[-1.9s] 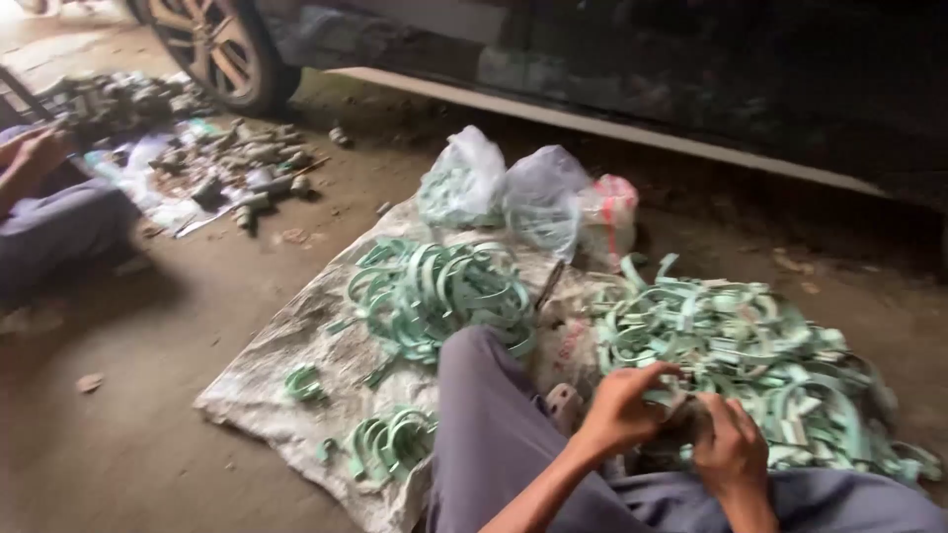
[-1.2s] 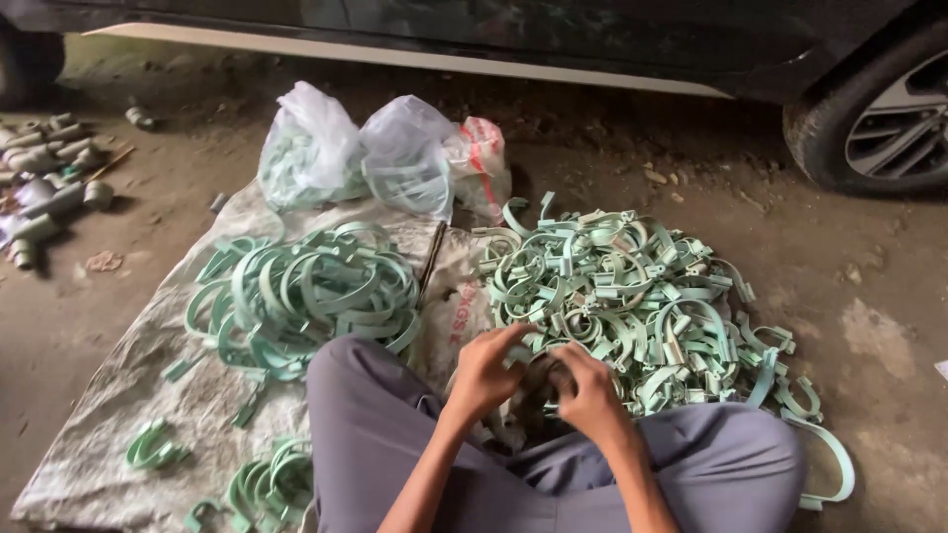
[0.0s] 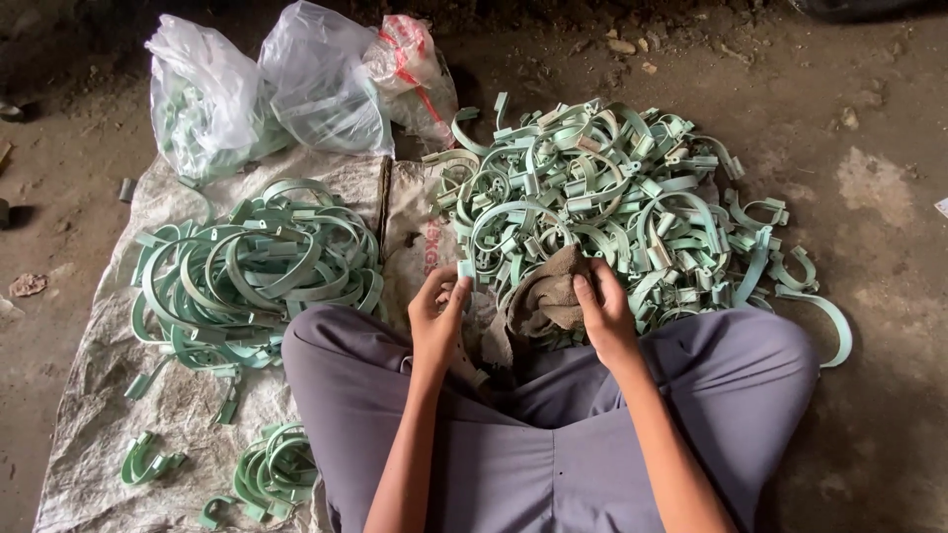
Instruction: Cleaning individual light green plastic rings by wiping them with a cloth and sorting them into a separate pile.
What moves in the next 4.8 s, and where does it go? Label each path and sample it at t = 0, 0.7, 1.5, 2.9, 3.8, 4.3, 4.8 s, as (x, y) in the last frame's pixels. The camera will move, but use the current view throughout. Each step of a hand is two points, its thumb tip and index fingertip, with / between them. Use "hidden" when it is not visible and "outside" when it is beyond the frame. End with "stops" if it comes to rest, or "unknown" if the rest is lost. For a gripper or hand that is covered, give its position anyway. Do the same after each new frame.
brown wiping cloth: (545, 296) (583, 294) (598, 289) (561, 304) (607, 311) (580, 320) (584, 324)
large light green plastic ring: (496, 230) (506, 246) (490, 308) (542, 248) (403, 184) outside (153, 329)
left hand: (467, 279)/(469, 273) (463, 286)/(459, 286) (479, 294)/(496, 286) (503, 297)/(502, 300) (376, 279)/(379, 278) outside (206, 370)/(197, 355)
right hand: (577, 272)/(570, 270) (645, 272)/(656, 249) (665, 254)/(654, 247) (621, 268)/(604, 256) (673, 264)/(671, 280) (630, 270)/(625, 283) (632, 273)/(628, 288)

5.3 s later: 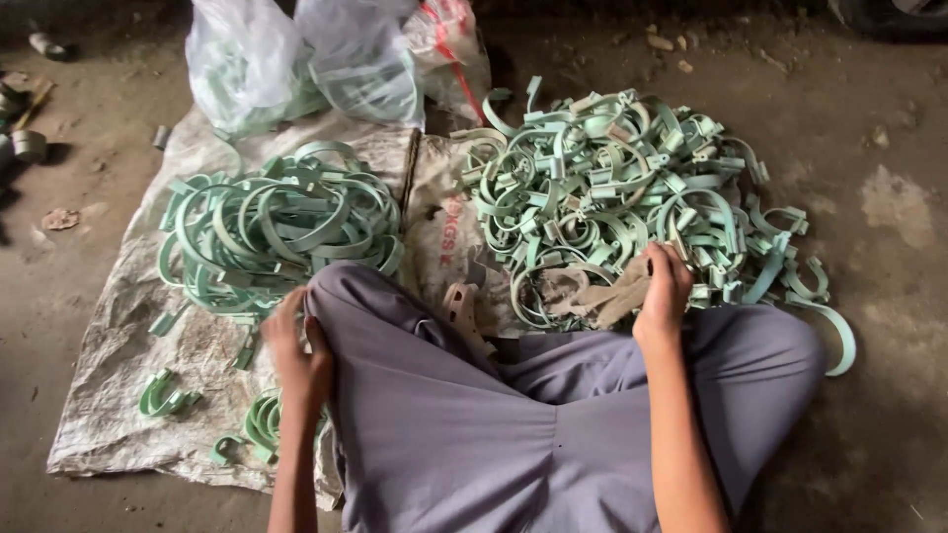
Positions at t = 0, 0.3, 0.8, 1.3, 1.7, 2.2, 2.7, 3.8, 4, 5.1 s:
brown wiping cloth: (600, 293) (599, 282) (621, 276) (704, 281) (705, 292) (662, 297) (648, 303) (647, 293) (648, 293) (642, 321)
small light green plastic ring: hidden hidden hidden hidden hidden hidden hidden hidden (485, 185) (515, 234)
left hand: (309, 322)/(305, 290) (407, 273)/(405, 233) (520, 244)/(492, 232) (485, 219)/(469, 228) (467, 223)/(453, 227) (482, 241)/(464, 250) (482, 241)/(461, 252) (433, 222)/(399, 196) (506, 226)/(513, 199) (497, 252)/(499, 240)
right hand: (650, 248)/(644, 261) (636, 238)/(628, 255) (655, 238)/(647, 253) (840, 267)/(818, 276) (837, 274)/(817, 284) (771, 260)/(756, 265) (739, 259)/(727, 264) (725, 251)/(713, 261) (715, 251)/(701, 264) (706, 219)/(684, 251)

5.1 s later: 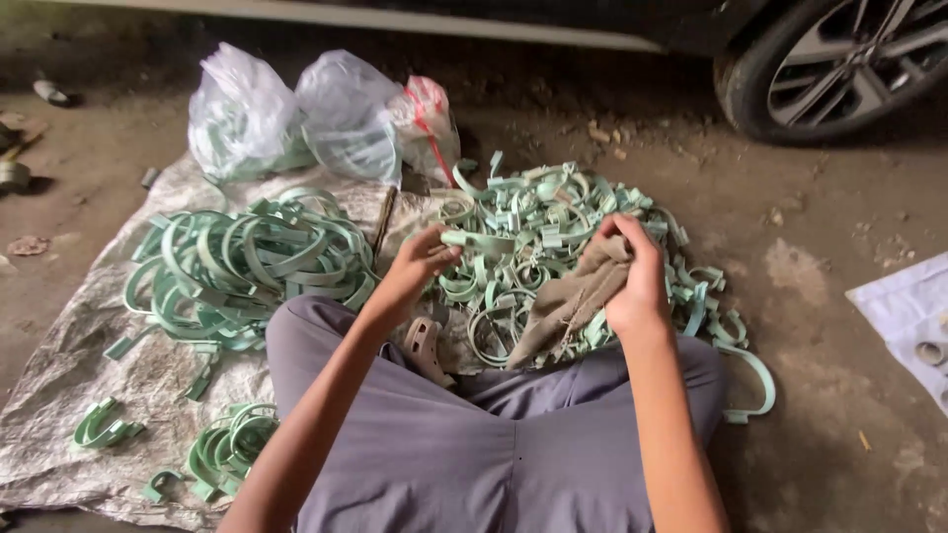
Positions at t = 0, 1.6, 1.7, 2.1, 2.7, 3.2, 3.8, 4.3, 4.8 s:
brown wiping cloth: (573, 298) hidden hidden (478, 132) (465, 132) (429, 168) (407, 183) (421, 168) (414, 156)
small light green plastic ring: (477, 241) (369, 210) (398, 209) (446, 221) (453, 260) (452, 242) (426, 292) (410, 230) (360, 182)
left hand: (462, 252)/(464, 246) (330, 234)/(355, 218) (369, 216)/(391, 205) (436, 194)/(447, 198) (460, 242)/(467, 242) (450, 224)/(459, 226) (424, 271)/(433, 278) (403, 233)/(413, 228) (322, 178)/(318, 182)

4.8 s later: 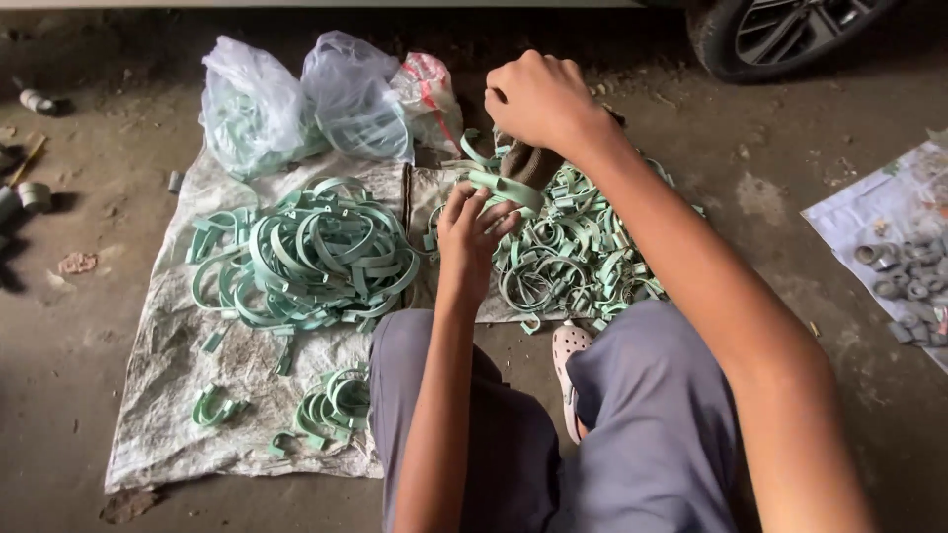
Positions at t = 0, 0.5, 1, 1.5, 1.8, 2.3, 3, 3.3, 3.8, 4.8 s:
brown wiping cloth: (530, 163) (523, 207) (503, 212) (500, 270) (508, 257) (540, 273) (566, 253) (558, 246) (526, 265) (529, 266)
small light green plastic ring: (504, 188) (472, 174) (463, 194) (462, 243) (484, 231) (521, 215) (536, 204) (523, 211) (507, 223) (515, 224)
left hand: (484, 190)/(477, 192) (450, 184)/(448, 195) (451, 201)/(456, 200) (458, 246)/(459, 242) (470, 234)/(470, 235) (509, 225)/(497, 204) (527, 216)/(522, 194) (511, 230)/(509, 209) (505, 238)/(502, 221) (505, 240)/(501, 245)
right hand: (500, 89)/(516, 112) (483, 87)/(504, 117) (497, 141)/(494, 133) (506, 217)/(504, 220) (501, 244)/(500, 240) (530, 213)/(533, 233) (555, 200)/(560, 219) (537, 202)/(543, 225) (533, 235)/(517, 235) (526, 225)/(520, 239)

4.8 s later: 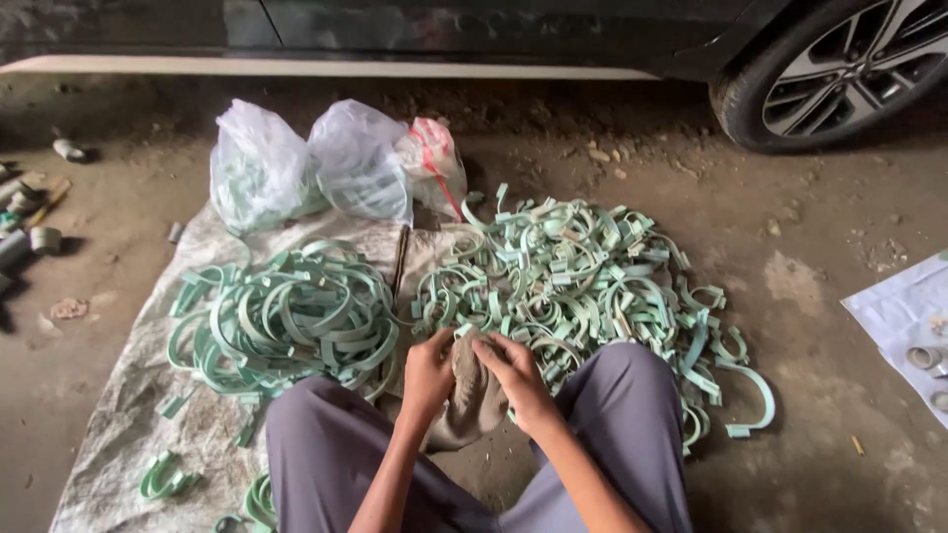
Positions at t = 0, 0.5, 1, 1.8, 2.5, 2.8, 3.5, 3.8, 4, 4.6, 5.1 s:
brown wiping cloth: (470, 391) (472, 376) (468, 353) (465, 350) (485, 352) (489, 355) (479, 360) (463, 362) (461, 359) (467, 371) (474, 357)
small light green plastic ring: (468, 330) (466, 323) (454, 315) (451, 316) (473, 316) (484, 322) (469, 323) (451, 328) (444, 330) (456, 325) (462, 320)
left hand: (461, 343)/(457, 348) (460, 334)/(454, 302) (445, 312)/(461, 300) (463, 332)/(458, 305) (477, 329)/(474, 304) (487, 329)/(483, 303) (476, 330)/(455, 299) (448, 313)/(443, 297) (440, 307)/(439, 296) (450, 316)/(456, 306) (461, 323)/(454, 298)
right hand: (469, 342)/(465, 354) (473, 341)/(468, 354) (468, 342)/(466, 344) (458, 333)/(450, 337) (471, 328)/(471, 349) (479, 331)/(466, 342) (477, 338)/(482, 350) (461, 347)/(463, 351) (454, 355)/(455, 351) (452, 345)/(462, 356) (459, 342)/(470, 357)

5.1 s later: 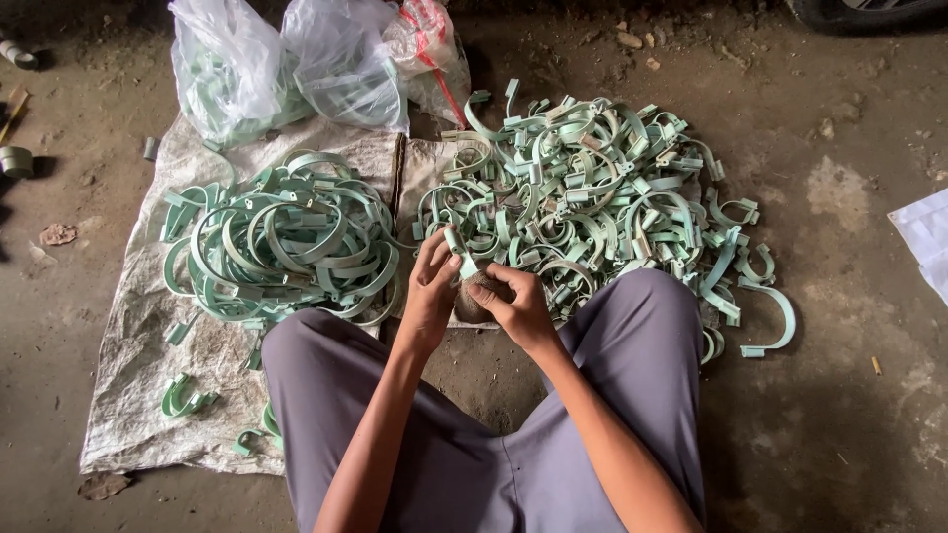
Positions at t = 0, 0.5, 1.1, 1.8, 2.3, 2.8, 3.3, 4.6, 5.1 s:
brown wiping cloth: (474, 299) (474, 317) (478, 279) (468, 309) (484, 309) (494, 292) (486, 300) (492, 266) (488, 261)
small light green plastic ring: (461, 255) (464, 259) (458, 259) (440, 286) (474, 248) (498, 234) (482, 246) (413, 246) (445, 263)
left hand: (461, 258)/(453, 227) (439, 257)/(455, 243) (473, 273)/(454, 245) (439, 252)/(444, 273) (431, 241)/(451, 235) (476, 268)/(461, 225) (443, 249)/(448, 225) (379, 237)/(401, 224) (415, 248)/(445, 229)
right hand: (456, 282)/(471, 299) (474, 283)/(482, 298) (469, 274)/(475, 287) (450, 324)/(449, 307) (481, 274)/(476, 283) (497, 256)/(495, 258) (481, 276)/(480, 268) (542, 247)/(529, 231) (490, 290)/(473, 265)

